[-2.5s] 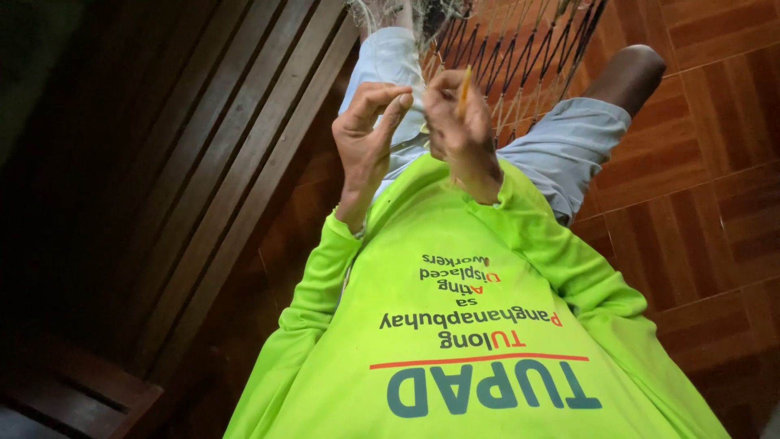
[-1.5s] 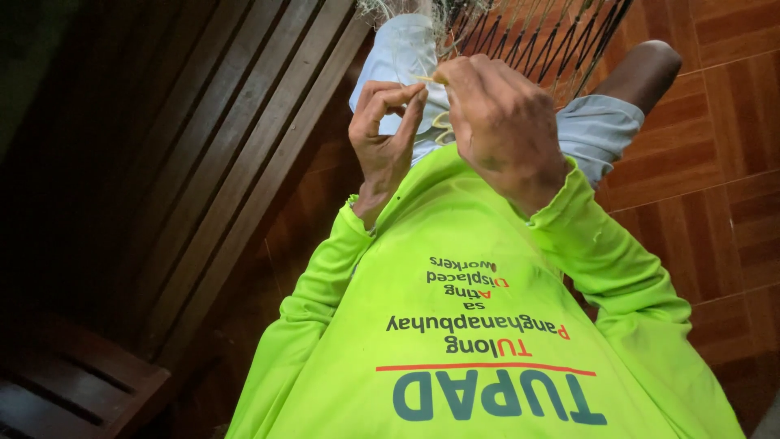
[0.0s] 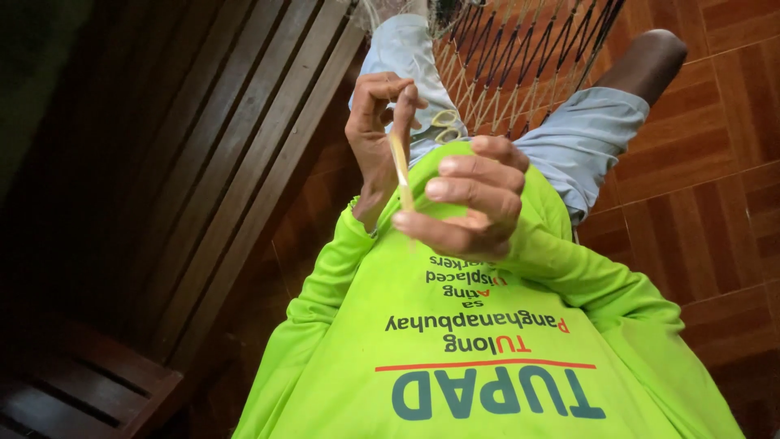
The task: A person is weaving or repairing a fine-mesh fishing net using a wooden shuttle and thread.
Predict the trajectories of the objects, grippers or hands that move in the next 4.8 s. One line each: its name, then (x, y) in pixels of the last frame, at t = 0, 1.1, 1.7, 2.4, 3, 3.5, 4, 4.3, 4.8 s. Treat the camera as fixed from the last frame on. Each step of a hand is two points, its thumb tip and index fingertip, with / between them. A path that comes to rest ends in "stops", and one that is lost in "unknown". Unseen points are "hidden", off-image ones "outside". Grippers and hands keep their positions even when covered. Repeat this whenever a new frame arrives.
yellow wooden netting shuttle: (402, 183) (474, 94) (475, 84) (463, 55) (467, 77) (452, 119) (464, 115) (458, 97) (471, 92)
white fine-mesh fishing net: (396, 10) (409, 2) (377, 3) (355, 11) (343, 24) (351, 18) (348, 12) (358, 5) outside
left hand: (412, 89)/(410, 92) (369, 89)/(374, 35) (369, 57)/(372, 53) (380, 57)/(395, 66) (371, 44)/(403, 46) (361, 33)/(393, 43) (362, 29)/(397, 30) (374, 31)/(411, 35) (378, 65)/(377, 19)
right hand: (398, 202)/(395, 222) (439, 76)/(441, 83) (430, 82)/(437, 89) (414, 59)/(426, 70) (420, 73)/(423, 78) (406, 120)/(400, 119) (410, 108)/(409, 91) (399, 96)/(392, 82) (415, 77)/(409, 77)

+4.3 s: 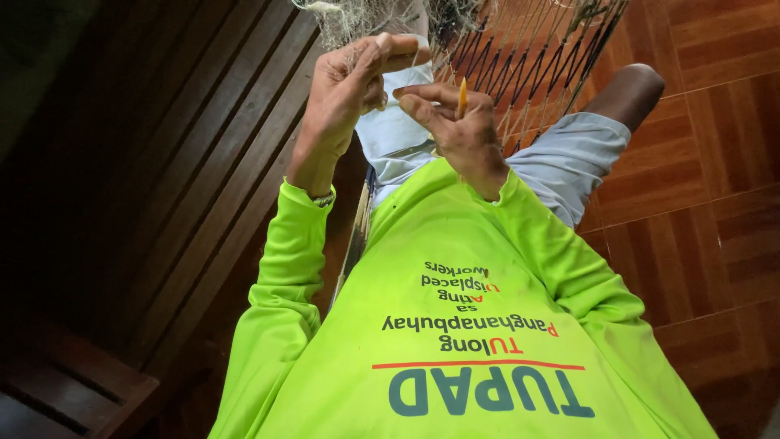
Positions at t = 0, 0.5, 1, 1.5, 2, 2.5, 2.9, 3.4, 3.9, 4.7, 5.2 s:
yellow wooden netting shuttle: (461, 110) (473, 105) (481, 107) (492, 104) (476, 125) (449, 149) (445, 156) (479, 156) (492, 84) (456, 133) (438, 137)
white fine-mesh fishing net: (372, 17) (395, 11) (406, 9) outside outside outside outside outside outside (352, 15) (326, 22)
left hand: (386, 42)/(419, 48) (386, 75)/(386, 32) (420, 98)/(425, 88) (433, 84)/(431, 70) (438, 77)/(441, 63) (429, 75)/(432, 63) (426, 69)/(426, 61) (392, 77)/(395, 68) (387, 87)/(387, 80) (307, 63)/(311, 60) (292, 59)/(293, 56)
right hand: (404, 105)/(398, 92) (421, 88)/(414, 88) (432, 86)/(423, 89) (444, 81)/(440, 77) (449, 96)/(437, 83) (428, 121)/(423, 125) (422, 135)/(417, 137) (454, 137)/(429, 137) (476, 89)/(457, 98) (447, 139)/(447, 121) (440, 146)/(431, 113)

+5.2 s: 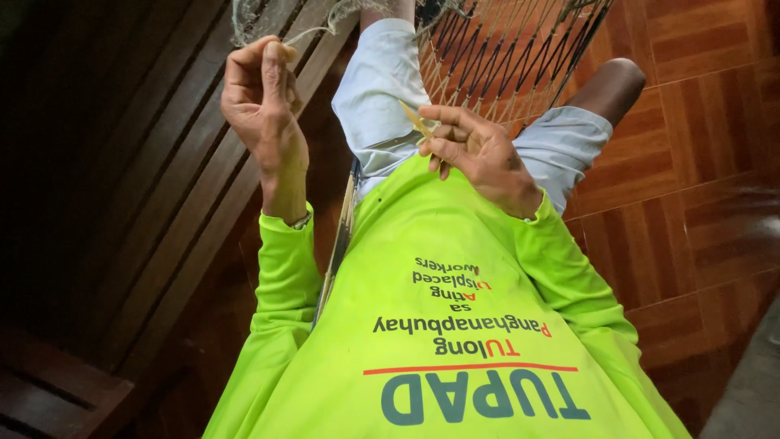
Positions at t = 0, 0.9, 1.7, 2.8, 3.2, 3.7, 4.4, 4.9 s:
yellow wooden netting shuttle: (429, 137) (440, 133) (421, 143) (434, 93) (395, 83) (392, 87) (374, 151) (393, 207)
white fine-mesh fishing net: (311, 12) (307, 25) (306, 22) (339, 10) (354, 4) (355, 3) (376, 4) (362, 2)
left hand: (274, 52)/(275, 47) (288, 87)/(290, 85) (283, 88)/(284, 85) (320, 97)/(319, 92) (335, 106)/(334, 97) (342, 105)/(344, 97) (376, 121)/(381, 121) (375, 104)/(380, 106)
right hand: (432, 146)/(421, 111) (443, 132)/(430, 101) (424, 144)/(426, 154) (454, 99)/(443, 84) (418, 72)/(403, 76) (400, 72)/(399, 74) (386, 140)/(372, 126) (384, 217)/(368, 211)

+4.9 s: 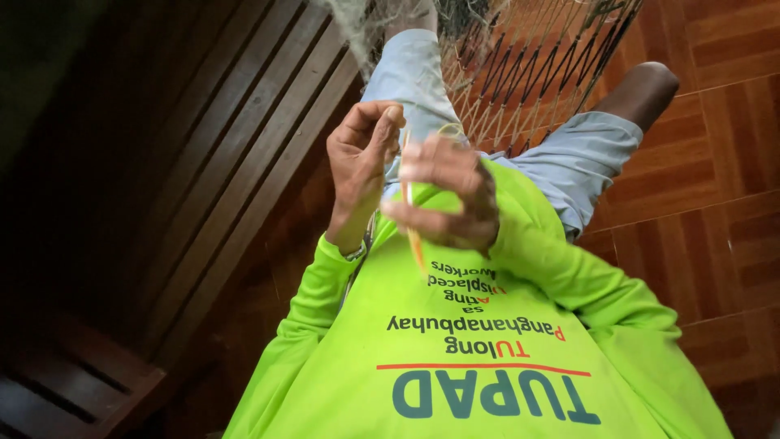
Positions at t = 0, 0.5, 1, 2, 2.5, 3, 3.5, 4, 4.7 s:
yellow wooden netting shuttle: (408, 210) (477, 150) (431, 187) (412, 232) (404, 233) (401, 234) (417, 217) (455, 133) (405, 101)
white fine-mesh fishing net: (384, 17) (399, 15) (413, 7) outside outside outside outside outside outside
left hand: (395, 112)/(400, 114) (408, 100)/(410, 95) (425, 102)/(425, 92) (423, 92)/(425, 85) (418, 84)/(421, 77) (403, 72)/(405, 66) (396, 87)/(398, 83) (378, 106)/(378, 100) (369, 115)/(366, 108)
right hand: (400, 220)/(384, 213) (461, 156)/(453, 143) (417, 185)/(403, 173) (416, 222)/(401, 221) (409, 227)/(394, 224) (409, 229)/(389, 226) (409, 221)/(398, 209) (467, 139)/(452, 120) (426, 98)/(408, 98)

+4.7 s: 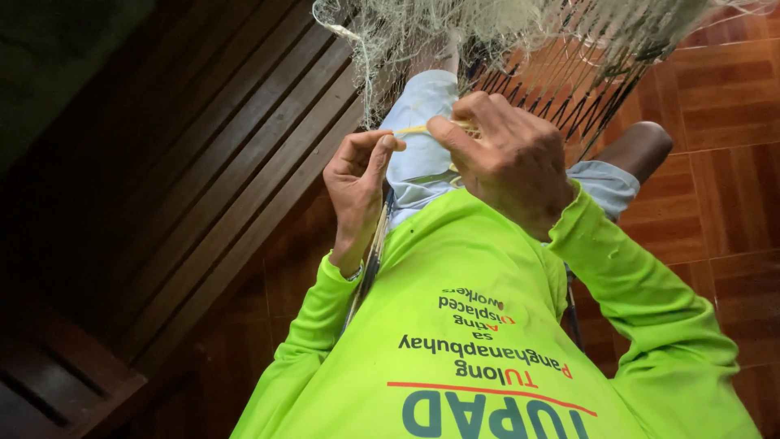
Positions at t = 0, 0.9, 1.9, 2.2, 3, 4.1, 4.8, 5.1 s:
yellow wooden netting shuttle: (433, 127) (426, 112) (425, 125) (406, 174) (488, 215) (409, 255) (400, 250) (399, 251)
white fine-mesh fishing net: (445, 27) (443, 34) (434, 39) (457, 30) (450, 11) (442, 40) (456, 42) (448, 38)
left hand: (395, 136)/(393, 130) (392, 144)/(391, 135) (403, 146)/(404, 140) (409, 154)/(416, 151) (412, 124)/(416, 122) (430, 124)/(433, 119) (451, 115)/(445, 111) (445, 108)/(445, 100)
right hand: (453, 125)/(436, 124) (434, 91)/(423, 105) (431, 116)/(421, 118) (401, 192)/(397, 151) (470, 227)/(455, 231) (414, 247)/(391, 240) (413, 249)/(390, 243) (414, 248)/(405, 252)

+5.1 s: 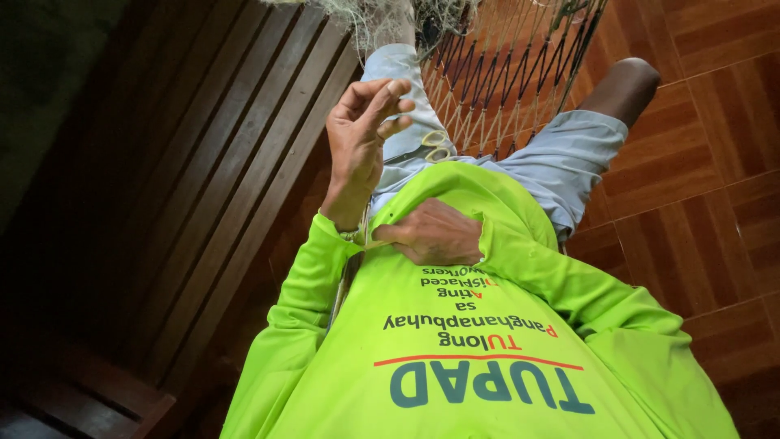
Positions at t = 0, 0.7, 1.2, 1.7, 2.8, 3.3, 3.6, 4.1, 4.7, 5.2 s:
yellow wooden netting shuttle: (380, 243) (422, 162) (460, 87) (468, 100) (466, 79) (451, 72) (426, 96) (375, 94) (370, 95) (361, 119)
white fine-mesh fishing net: (378, 17) (375, 5) (389, 2) (388, 8) (380, 10) (354, 24) (368, 20) outside outside outside
left hand: (391, 91)/(392, 83) (388, 90)/(387, 90) (424, 117)/(418, 113) (396, 85)/(410, 84) (344, 106)/(349, 101) (323, 103)/(330, 107) (320, 110)/(325, 114) (311, 113)/(317, 113) (320, 109)/(325, 102) (330, 116)/(343, 113)
right hand: (395, 237)/(387, 242) (384, 227)/(389, 224) (446, 90)/(418, 89) (441, 106)/(433, 122) (431, 77)/(431, 92) (442, 81)/(413, 77) (419, 104)/(406, 71) (391, 87)/(383, 88) (398, 91)/(376, 88) (383, 101)/(377, 103)

